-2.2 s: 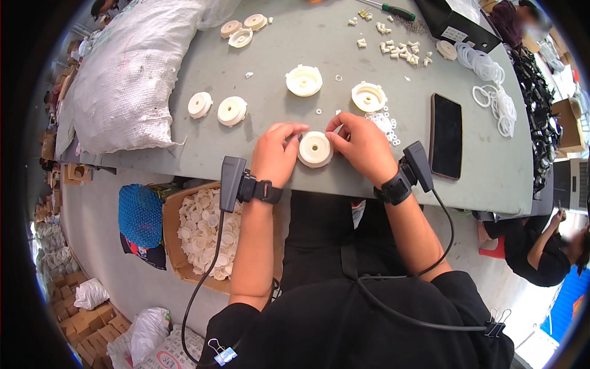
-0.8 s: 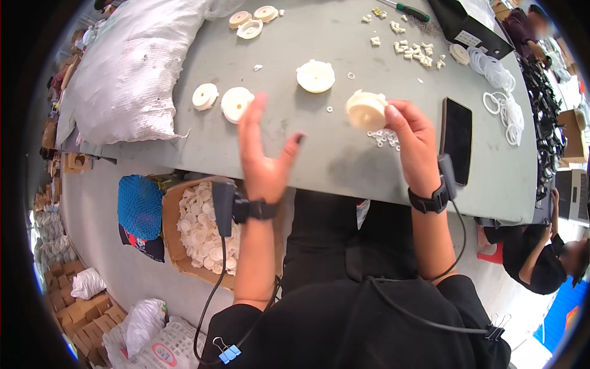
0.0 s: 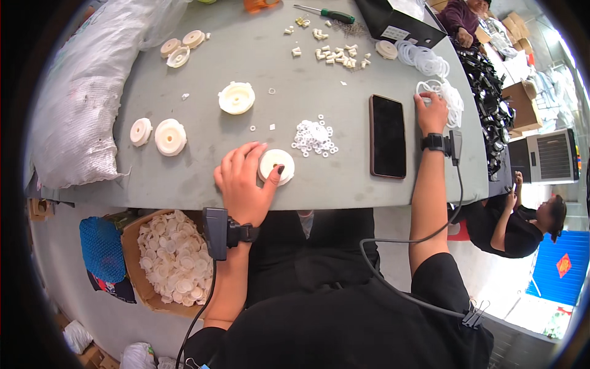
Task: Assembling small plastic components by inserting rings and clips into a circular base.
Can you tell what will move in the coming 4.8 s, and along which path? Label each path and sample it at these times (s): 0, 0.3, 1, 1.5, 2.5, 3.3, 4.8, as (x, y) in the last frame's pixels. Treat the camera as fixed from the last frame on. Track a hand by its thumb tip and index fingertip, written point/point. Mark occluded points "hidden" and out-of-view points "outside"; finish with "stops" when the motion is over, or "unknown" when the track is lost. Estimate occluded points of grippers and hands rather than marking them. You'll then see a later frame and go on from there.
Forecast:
translucent white silicone ring: (426, 90) (430, 95) (417, 125) (418, 127) (419, 125) (416, 128) (286, 176)
left hand: (279, 170)/(264, 147) (276, 168)/(263, 149) (384, 189)/(377, 161) (379, 187)/(376, 170) (379, 188)/(380, 170) (377, 185)/(380, 164) (270, 176)/(268, 169)
right hand: (421, 97)/(429, 93) (423, 99)/(424, 99) (417, 129)/(426, 117) (416, 124)/(413, 112) (416, 121)/(416, 115) (412, 123)/(412, 117) (299, 168)/(299, 158)

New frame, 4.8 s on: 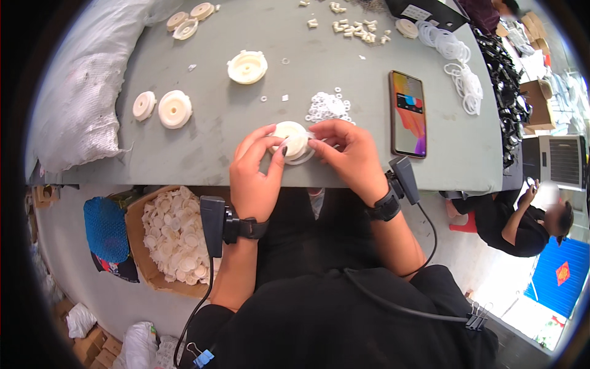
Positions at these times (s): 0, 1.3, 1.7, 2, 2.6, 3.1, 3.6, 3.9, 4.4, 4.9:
cream round plastic base: (289, 140) (285, 137) (280, 135) (235, 120) (173, 113) stops
cream round plastic base: (247, 66) (247, 66) (247, 66) (247, 66) (245, 63) (265, 135) (264, 134) stops
translucent white silicone ring: (299, 150) (287, 139) hidden hidden hidden hidden hidden hidden hidden hidden
translucent white silicone ring: hidden hidden hidden hidden hidden hidden (452, 71) (438, 68) (331, 151) (321, 148)
left hand: (280, 150)/(279, 143) (262, 127)/(263, 122) (289, 139)/(273, 121) (246, 134)/(228, 109) (236, 124)/(206, 91) (276, 147)/(262, 117) (275, 146)/(261, 118) (279, 138)/(251, 100) (307, 149)/(319, 144) (302, 147)/(308, 142)
right hand: (312, 143)/(312, 133) (303, 120)/(308, 119) (300, 122)/(304, 118) (299, 119)/(301, 113) (263, 72)/(267, 61) (353, 81)/(352, 75) (445, 73)/(449, 72) (451, 67)/(443, 64) (348, 129)/(339, 131) (337, 146)/(336, 134)

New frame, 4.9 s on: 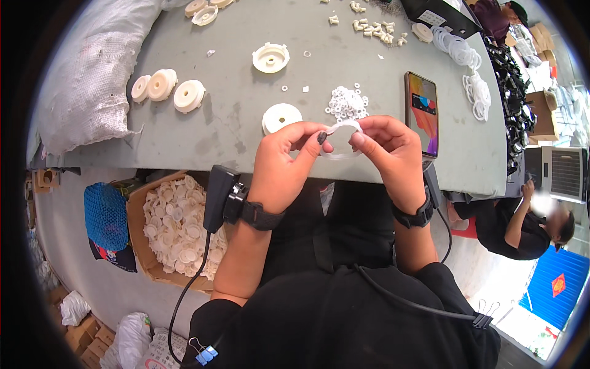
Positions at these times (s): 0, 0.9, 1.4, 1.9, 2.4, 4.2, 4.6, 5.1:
cream round plastic base: (281, 120) (281, 120) (284, 120) (281, 121) (282, 121) (189, 109) stops
cream round plastic base: (270, 58) (270, 58) (270, 58) (270, 58) (270, 58) (284, 128) (289, 126) (293, 125)
translucent white silicone ring: (341, 139) (292, 132) (284, 118) (284, 126) (285, 125) hidden hidden hidden
bunch of white silicone rings: hidden hidden hidden hidden hidden (476, 85) (474, 87) (466, 78)
left hand: (323, 137)/(328, 133) (270, 121)/(264, 113) (269, 131)/(264, 121) (268, 138)/(265, 115) (260, 122)/(260, 116) (282, 132)/(274, 114) (285, 130)/(278, 112) (287, 128)/(280, 110)
right hand: (357, 138)/(356, 127) (309, 118)/(308, 116) (304, 123)/(306, 109) (304, 127)/(303, 113) (306, 114)/(306, 108) (438, 87)/(445, 82) (466, 93)/(478, 91) (471, 71)/(476, 71)

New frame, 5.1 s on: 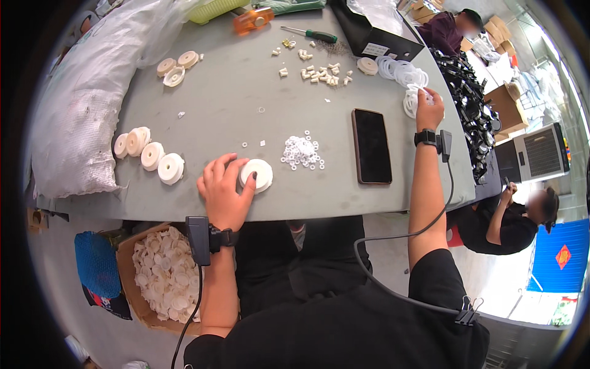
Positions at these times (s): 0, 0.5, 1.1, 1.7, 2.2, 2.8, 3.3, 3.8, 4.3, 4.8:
cream round plastic base: (256, 175) (259, 175) (258, 176) (258, 175) (260, 179) (261, 177) (213, 155) (195, 158) stops
cream round plastic base: (174, 77) (174, 77) (174, 77) (174, 77) (174, 77) (174, 77) (174, 77) (174, 77) (174, 77) (187, 68)
bunch of white silicone rings: (414, 100) (319, 89) (316, 104) stops
translucent white silicone ring: hidden hidden (310, 80) (259, 177) (261, 182) (261, 174) hidden hidden hidden hidden
translucent white silicone ring: hidden hidden hidden hidden hidden hidden hidden (319, 93) (261, 172) (263, 163)
left hand: (251, 178)/(244, 164) (254, 178)/(246, 163) (256, 175)/(241, 155) (242, 179)/(241, 172) (244, 184)/(243, 178) (243, 170)/(239, 167) (220, 168)/(204, 147) (242, 156)/(240, 124) (242, 97)/(232, 76) (182, 77)/(180, 76)
right hand: (419, 91)/(424, 89) (321, 98)/(321, 87) (320, 87)/(318, 83) (274, 172)/(276, 164) (276, 177)/(276, 170) (276, 162)/(278, 159) (323, 121)/(332, 113) (332, 96)/(333, 94) (276, 163)/(274, 166) (277, 163)/(275, 163)

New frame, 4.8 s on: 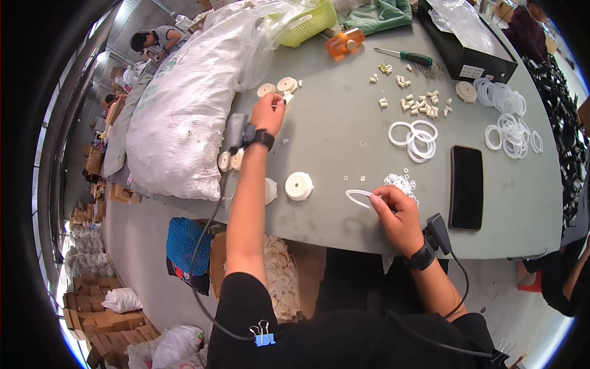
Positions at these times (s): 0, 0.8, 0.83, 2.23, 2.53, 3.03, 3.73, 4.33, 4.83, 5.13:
cream round plastic base: (285, 98) (375, 233) (374, 233) (380, 252) (389, 243) (389, 233) (389, 233) (282, 187) (266, 167) (279, 162)
translucent white silicone ring: (360, 198) (379, 238) (378, 237) (380, 246) (388, 240) (385, 233) (387, 230) hidden hidden hidden
left hand: (282, 104)/(281, 102) (364, 233)/(371, 216) (362, 231)/(370, 215) (368, 244)/(372, 240) (379, 239)/(379, 236) (371, 230)/(372, 228) (374, 224)/(375, 226) (264, 184)/(270, 183) (262, 174)/(258, 168) (273, 171)/(271, 167)
right hand: (373, 201)/(372, 199) (396, 229)/(400, 225) (397, 228)/(401, 223) (396, 246)/(395, 240) (399, 240)/(402, 232) (400, 235)/(399, 226) (404, 234)/(405, 225) (422, 221)/(420, 216) (426, 199)/(426, 195) (418, 124)/(419, 111)

